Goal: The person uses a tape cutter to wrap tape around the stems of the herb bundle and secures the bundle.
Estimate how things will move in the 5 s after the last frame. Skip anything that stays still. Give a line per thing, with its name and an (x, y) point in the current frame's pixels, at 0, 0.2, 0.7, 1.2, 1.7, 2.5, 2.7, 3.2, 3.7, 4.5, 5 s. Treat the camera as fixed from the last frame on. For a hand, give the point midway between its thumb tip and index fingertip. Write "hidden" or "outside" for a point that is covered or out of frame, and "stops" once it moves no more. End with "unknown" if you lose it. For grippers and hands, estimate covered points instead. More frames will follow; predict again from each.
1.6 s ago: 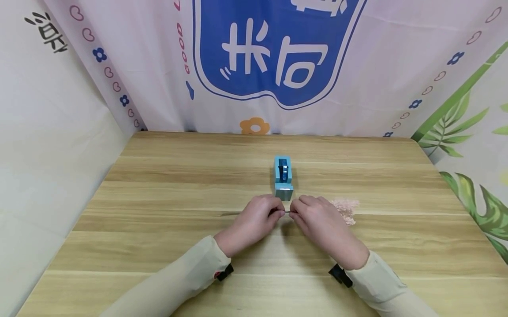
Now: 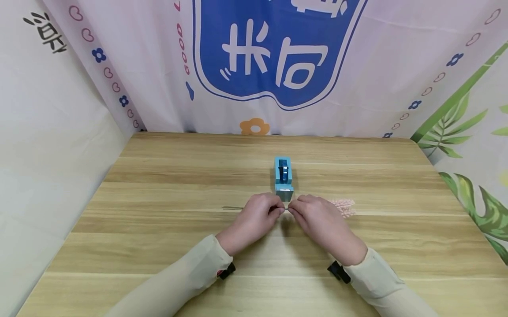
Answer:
pink dried herb bundle: (343, 207) (343, 204) (343, 205) (344, 208) (343, 206) (338, 195) (342, 197) (341, 202) (341, 202) (338, 198) (335, 197)
left hand: (277, 211) (278, 211) (276, 210) (275, 209) (276, 207) (276, 205) (276, 203) stops
right hand: (282, 211) (283, 211) (283, 210) (285, 210) (285, 208) (283, 204) (284, 203) (284, 202) (282, 200) stops

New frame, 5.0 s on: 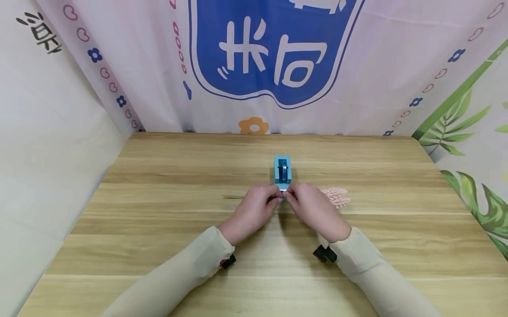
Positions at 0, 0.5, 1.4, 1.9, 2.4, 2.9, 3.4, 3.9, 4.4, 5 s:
left hand: (275, 200) (271, 189) (273, 181) stops

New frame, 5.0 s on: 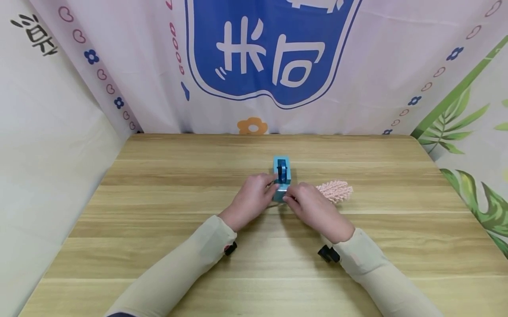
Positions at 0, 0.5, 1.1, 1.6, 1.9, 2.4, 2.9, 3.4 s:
pink dried herb bundle: (335, 191) (337, 192) (340, 195) (341, 195) (341, 197) (340, 195) (342, 200) (343, 205)
left hand: (273, 181) (271, 187) (275, 201) stops

